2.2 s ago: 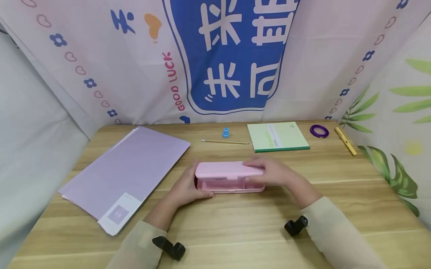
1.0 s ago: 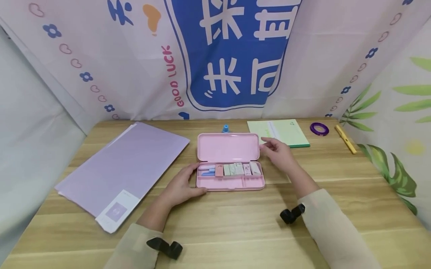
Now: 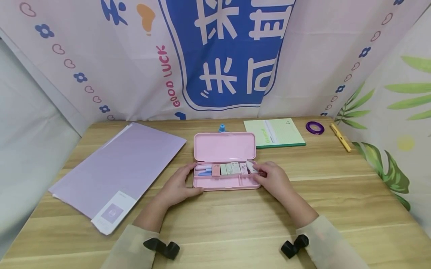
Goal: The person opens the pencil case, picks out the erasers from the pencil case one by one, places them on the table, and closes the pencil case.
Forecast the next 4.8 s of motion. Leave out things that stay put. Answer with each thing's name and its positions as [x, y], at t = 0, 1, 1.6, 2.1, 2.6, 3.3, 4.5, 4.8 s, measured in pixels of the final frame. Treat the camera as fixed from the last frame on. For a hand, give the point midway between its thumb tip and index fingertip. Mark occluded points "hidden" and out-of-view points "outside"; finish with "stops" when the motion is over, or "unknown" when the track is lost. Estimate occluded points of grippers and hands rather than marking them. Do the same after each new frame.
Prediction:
white eraser: [252, 167] [258, 168] [313, 160] [333, 160] stops
pink and white patterned eraser: [244, 169] [244, 169] [244, 169] [244, 169] [244, 169] [244, 169] [317, 157] [325, 160]
right hand: [247, 171] [256, 170] [308, 160] [329, 161] [319, 157] [237, 170] [310, 158] [320, 161]

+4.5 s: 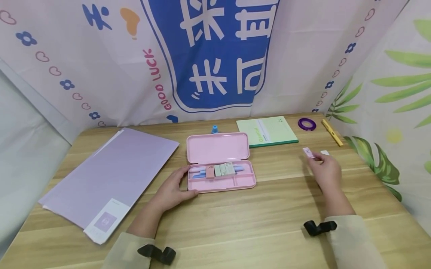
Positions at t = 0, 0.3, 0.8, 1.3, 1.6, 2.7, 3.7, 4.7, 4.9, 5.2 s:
pink and white patterned eraser: [309, 153] [318, 157] stops
pale gray-green printed eraser: [229, 169] [229, 169] [229, 169] [229, 169] [229, 169] [234, 167] [309, 157] stops
right hand: [303, 155] [313, 158] [311, 157] [254, 161] [228, 169] [230, 168] [304, 159] [253, 162] [230, 167] [216, 172]

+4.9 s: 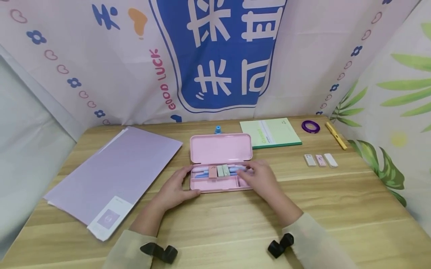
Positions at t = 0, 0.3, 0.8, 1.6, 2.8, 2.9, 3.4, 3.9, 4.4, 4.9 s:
light green eraser: [226, 170] [226, 170] [226, 169] [254, 159] [300, 160] stops
light green eraser: [220, 171] [220, 171] [220, 171] [220, 171] [220, 171] [220, 171] [220, 171] [221, 172] [224, 169] [279, 158]
right hand: [233, 168] [219, 172] [221, 170] [250, 161] [288, 159] [279, 159] [219, 173] [215, 174] [222, 171] [273, 160]

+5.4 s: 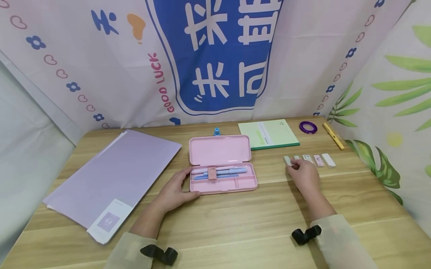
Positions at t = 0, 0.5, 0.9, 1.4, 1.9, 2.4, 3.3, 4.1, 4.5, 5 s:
pink pencil case: [222, 164] [222, 164] [222, 164] [222, 164] [222, 164] [222, 164] [222, 164] [222, 164] [222, 168] [223, 177]
salmon pink eraser: [212, 173] [212, 173] [212, 173] [213, 173] [221, 168] [273, 158] [277, 161] hidden hidden hidden
right hand: [283, 163] [266, 161] [217, 172] [206, 175] [217, 170] [268, 160] [272, 161] [241, 135] [244, 142] [247, 173]

